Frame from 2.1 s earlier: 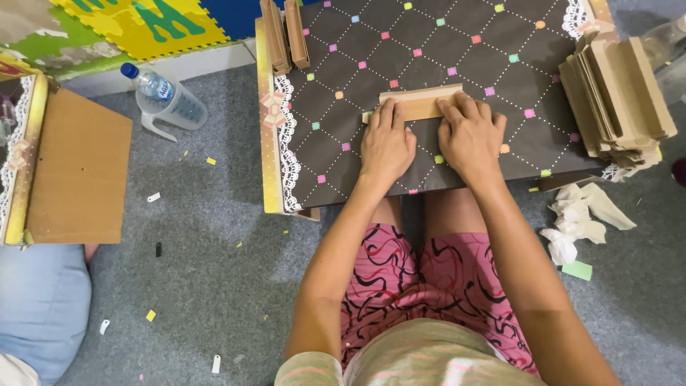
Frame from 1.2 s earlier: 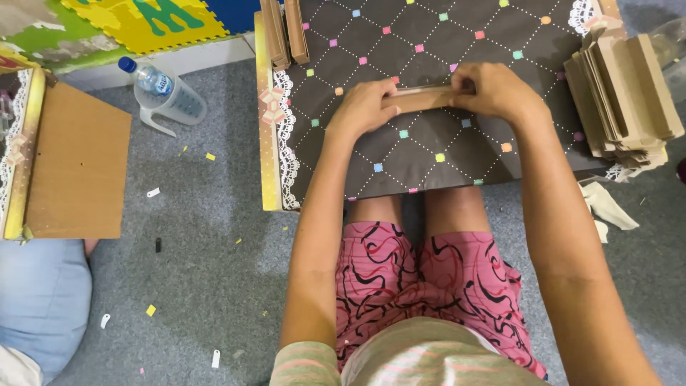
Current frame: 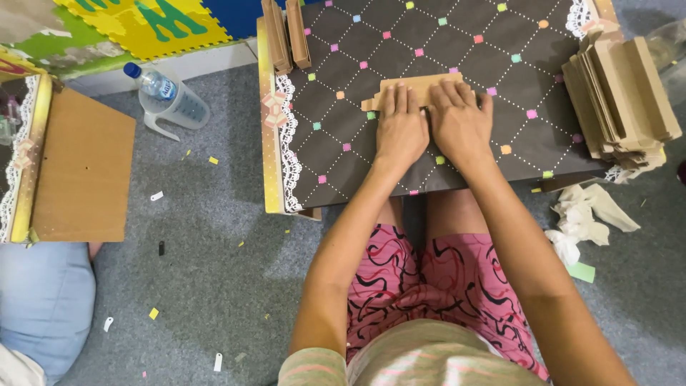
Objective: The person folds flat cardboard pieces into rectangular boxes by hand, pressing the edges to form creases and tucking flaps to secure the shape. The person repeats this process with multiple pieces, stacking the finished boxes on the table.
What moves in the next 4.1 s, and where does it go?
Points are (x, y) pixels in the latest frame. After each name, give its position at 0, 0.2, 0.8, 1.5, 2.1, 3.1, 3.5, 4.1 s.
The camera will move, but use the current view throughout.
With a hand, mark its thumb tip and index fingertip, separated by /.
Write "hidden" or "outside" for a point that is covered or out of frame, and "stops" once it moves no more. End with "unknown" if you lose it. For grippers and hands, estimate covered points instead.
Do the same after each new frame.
brown cardboard box piece: (421, 91) (423, 92) (424, 91) (426, 92) (427, 93) (428, 107) stops
left hand: (423, 116)/(411, 91) (426, 115)/(402, 91) (427, 118)/(394, 93) (428, 117)/(397, 93) (426, 114)/(396, 91) (401, 129)/(402, 122) (407, 135)/(407, 130) (405, 122)/(400, 119)
right hand: (434, 106)/(432, 89) (431, 108)/(440, 86) (430, 114)/(435, 92) (468, 100)/(477, 96) (481, 95)/(489, 81) (463, 115)/(464, 115) (450, 128)/(456, 124) (446, 114)/(455, 109)

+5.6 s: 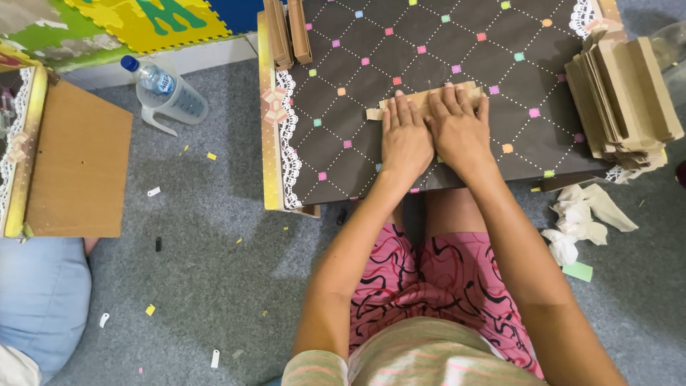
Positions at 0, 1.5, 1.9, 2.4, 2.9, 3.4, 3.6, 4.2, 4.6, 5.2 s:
brown cardboard box piece: (424, 102) (429, 103) (428, 102) (426, 102) (429, 105) (429, 132) (431, 134) (433, 136) stops
left hand: (423, 128)/(412, 102) (423, 126)/(417, 107) (417, 111)/(415, 108) (412, 108)/(416, 108) (406, 110)/(410, 118) (434, 144)/(426, 121) (430, 129)/(428, 117) (430, 123)/(428, 88) (431, 127)/(428, 92) (429, 128)/(422, 94)
right hand: (429, 118)/(432, 94) (441, 109)/(446, 112) (442, 93)/(448, 95) (438, 91)/(435, 88) (447, 92)/(440, 95) (434, 108)/(439, 91) (435, 107)/(439, 90) (435, 107)/(437, 89) stops

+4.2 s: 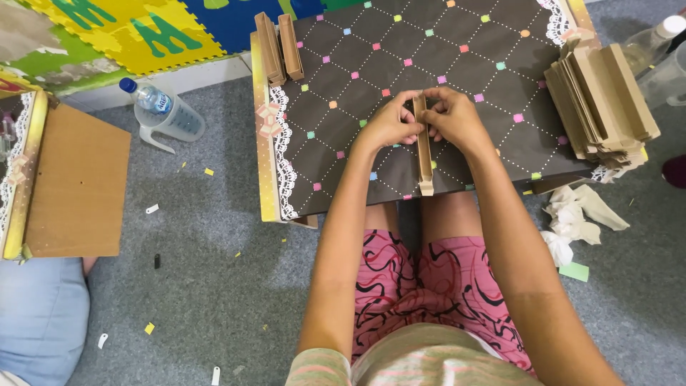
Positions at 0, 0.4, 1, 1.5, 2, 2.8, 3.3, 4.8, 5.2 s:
brown cardboard box piece: (423, 143) (424, 146) (424, 147) (424, 147) (424, 147) (426, 145) (428, 142) (433, 112) (423, 107)
left hand: (420, 130)/(416, 97) (421, 134)/(417, 101) (419, 135)/(411, 103) (419, 134)/(413, 102) (420, 135)/(414, 101) (422, 133)/(416, 99) (422, 132)/(414, 99) (400, 135)/(402, 129) (402, 141)/(398, 122)
right hand: (424, 115)/(425, 97) (427, 114)/(423, 101) (428, 115)/(422, 102) (426, 114)/(424, 101) (425, 101)/(421, 101) (419, 103)/(419, 100) (425, 95)/(421, 92) unknown

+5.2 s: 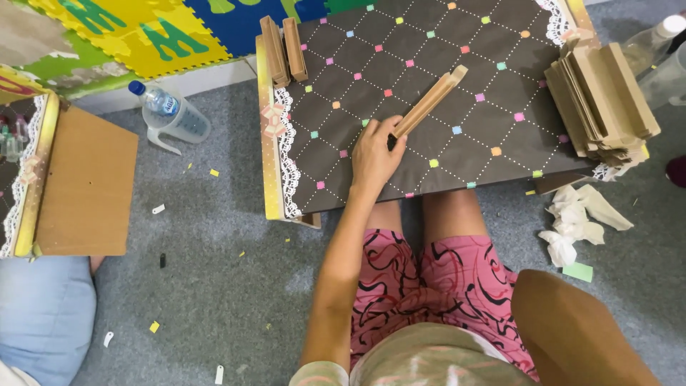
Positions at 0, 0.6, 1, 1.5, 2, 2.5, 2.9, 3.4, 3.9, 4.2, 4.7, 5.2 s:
brown cardboard box piece: (424, 105) (417, 124) (419, 127) (423, 129) (424, 129) (423, 128) (424, 128) (428, 130) (428, 129) (433, 128) (406, 110) (411, 99)
left hand: (404, 139)/(400, 120) (422, 162)/(411, 139) (411, 120)/(412, 105) (416, 118)/(415, 93) (417, 117)/(419, 92) (418, 115)/(417, 89) (418, 117)/(417, 88) (417, 118)/(423, 90) (418, 116)/(415, 86) (409, 123)/(405, 94) (388, 119)/(392, 112) (379, 118)/(379, 113)

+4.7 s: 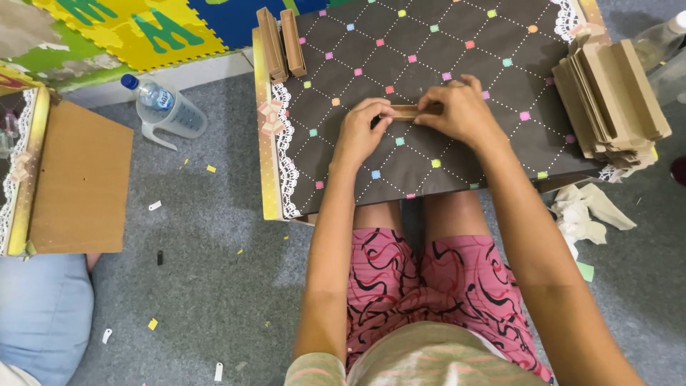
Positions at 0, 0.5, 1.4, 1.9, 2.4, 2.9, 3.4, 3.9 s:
brown cardboard box piece: (408, 112) (413, 100) (417, 106) (424, 107) (420, 109) (428, 113) (428, 113) (423, 116)
left hand: (390, 121)/(394, 114) (380, 119)/(381, 114) (403, 116)/(405, 112) (415, 117)/(419, 113) (419, 123)/(416, 117) (430, 126)/(426, 108) (431, 126)/(426, 109) (425, 127)/(427, 109)
right hand: (419, 121)/(423, 108) (444, 110)/(448, 81) (438, 112)/(439, 105) (435, 114)/(438, 108) (443, 99)/(451, 82) (449, 91)/(441, 91) (446, 87)/(442, 86) (443, 115)/(439, 109)

